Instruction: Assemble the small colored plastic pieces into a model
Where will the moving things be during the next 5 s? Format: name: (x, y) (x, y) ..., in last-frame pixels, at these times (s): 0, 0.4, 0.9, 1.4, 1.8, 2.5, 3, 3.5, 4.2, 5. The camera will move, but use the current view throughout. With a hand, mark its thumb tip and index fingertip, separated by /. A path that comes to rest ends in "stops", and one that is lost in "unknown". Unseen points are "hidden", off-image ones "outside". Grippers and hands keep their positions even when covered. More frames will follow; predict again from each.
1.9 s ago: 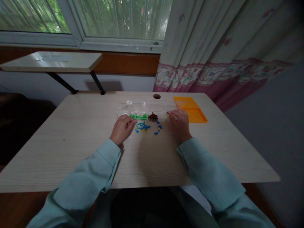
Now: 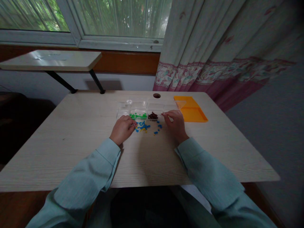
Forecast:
tiny pale yellow plastic piece: (136, 124) (138, 123) (143, 123) (144, 123) (168, 111) hidden hidden hidden hidden hidden
left hand: (136, 125)/(136, 126) (137, 124)/(137, 125) (142, 123)/(141, 125) (141, 123)/(140, 127) (138, 122)/(137, 124) (137, 122)/(137, 123) (136, 125)/(140, 124) (135, 125)/(139, 125) (137, 127)/(138, 126) (138, 124)/(136, 125)
right hand: (164, 114)/(162, 116) (163, 115)/(160, 116) (145, 127)/(142, 125) (147, 126)/(145, 125) (170, 111)/(169, 112) (172, 111)/(170, 112) (163, 114)/(162, 115) stops

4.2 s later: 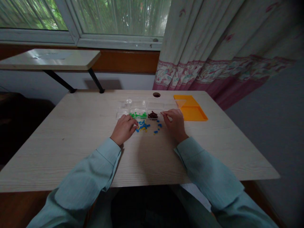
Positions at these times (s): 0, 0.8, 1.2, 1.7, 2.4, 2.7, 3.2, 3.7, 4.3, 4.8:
tiny pale yellow plastic piece: (138, 125) (138, 122) (142, 123) (143, 125) (170, 113) hidden hidden hidden hidden hidden
left hand: (137, 127)/(138, 125) (138, 123)/(136, 125) (140, 122)/(139, 126) (142, 123)/(141, 127) (134, 118)/(133, 122) (134, 119)/(133, 122) (136, 123)/(139, 120) (133, 125)/(136, 124) (135, 125)/(135, 125) (137, 125)/(135, 126)
right hand: (163, 114)/(161, 115) (162, 115)/(160, 115) (147, 125)/(144, 122) (145, 127)/(144, 126) (173, 111)/(172, 113) (174, 111)/(172, 112) (164, 113)/(163, 115) (162, 114)/(161, 115) (162, 115)/(161, 116) (159, 116)/(158, 117)

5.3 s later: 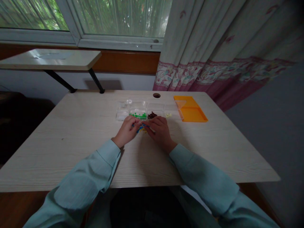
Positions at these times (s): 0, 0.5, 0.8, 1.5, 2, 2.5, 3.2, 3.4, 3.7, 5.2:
tiny pale yellow plastic piece: (143, 123) (143, 123) (151, 118) (169, 114) hidden hidden hidden hidden hidden hidden
tiny pale yellow plastic piece: hidden hidden hidden hidden hidden (139, 124) (139, 123) (140, 121) (144, 121) (170, 111)
left hand: (141, 122)/(141, 125) (142, 123)/(141, 127) (140, 121)/(143, 123) (135, 120)/(135, 121) (138, 125)/(140, 122) (138, 125)/(139, 124) (139, 125)/(137, 124) (140, 122)/(138, 123) (142, 121)/(140, 124) (134, 119)/(135, 120)
right hand: (145, 127)/(143, 123) (145, 126)/(143, 125) (153, 120)/(151, 119) (172, 112)/(170, 113) (166, 113)/(164, 114) (164, 114)/(162, 115) (163, 115)/(161, 115) (159, 117)/(157, 117) (146, 126)/(144, 121) (173, 111)/(171, 112)

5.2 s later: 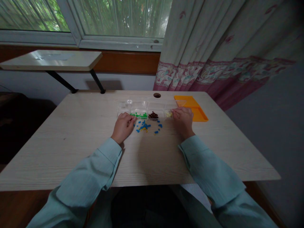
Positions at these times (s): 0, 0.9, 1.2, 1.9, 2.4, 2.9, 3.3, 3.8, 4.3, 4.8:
tiny pale yellow plastic piece: hidden hidden (141, 123) (142, 122) (146, 120) (145, 120) (147, 122) (168, 113) (170, 113) hidden
left hand: (135, 119)/(136, 120) (140, 122)/(140, 122) (141, 123)/(140, 122) (142, 124)/(140, 124) (145, 121)/(144, 123) (145, 121)/(144, 124) (145, 120)/(144, 123) (141, 119)/(140, 121) (141, 119)/(140, 122) (146, 125)/(146, 121)
right hand: (173, 110)/(172, 111) (163, 114)/(162, 115) (163, 114)/(161, 115) (161, 115)/(160, 115) (149, 123)/(147, 120) (148, 124)/(146, 121) (149, 123)/(148, 123) (170, 112)/(170, 114) (172, 112)/(170, 114) (163, 114)/(161, 115)

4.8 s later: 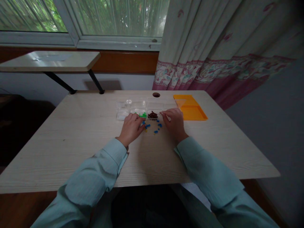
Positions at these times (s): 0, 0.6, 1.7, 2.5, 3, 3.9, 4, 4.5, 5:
tiny pale yellow plastic piece: hidden hidden hidden hidden (141, 123) (145, 119) (145, 119) (146, 119) (158, 114)
left hand: (145, 125)/(145, 120) (142, 123)/(145, 120) (142, 124)/(142, 123) (142, 124)/(141, 123) (142, 124)/(139, 124) (146, 118)/(144, 121) (146, 118)/(145, 121) (147, 119)/(146, 121) (141, 119)/(143, 120)
right hand: (162, 114)/(161, 114) (160, 115)/(158, 115) (160, 116)/(158, 116) (159, 116)/(158, 116) (159, 116)/(158, 116) (146, 124)/(144, 120) (146, 124)/(145, 120) (148, 123)/(145, 121) (160, 115)/(158, 115)

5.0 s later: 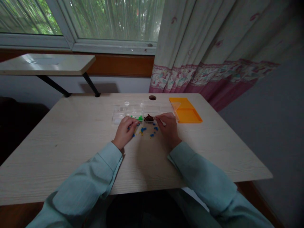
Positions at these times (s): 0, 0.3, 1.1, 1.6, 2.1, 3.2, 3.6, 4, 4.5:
tiny pale yellow plastic piece: (154, 118) (166, 114) hidden hidden hidden hidden hidden hidden hidden
tiny pale yellow plastic piece: hidden hidden hidden hidden (138, 128) (142, 125) (143, 125) (166, 113) (167, 113)
left hand: (137, 123)/(139, 124) (134, 122)/(136, 123) (138, 128)/(139, 124) (135, 128)/(138, 127) (138, 129)/(137, 128) (142, 124)/(142, 129) (143, 125)/(144, 129) (140, 124)/(142, 124) (139, 126)/(141, 124)
right hand: (156, 119)/(154, 119) (169, 115)/(167, 116) (168, 114)/(166, 115) (167, 114)/(166, 115) (167, 114)/(165, 115) (146, 129)/(142, 127) (148, 127)/(145, 126) (169, 112)/(168, 113) (170, 113)/(168, 113)

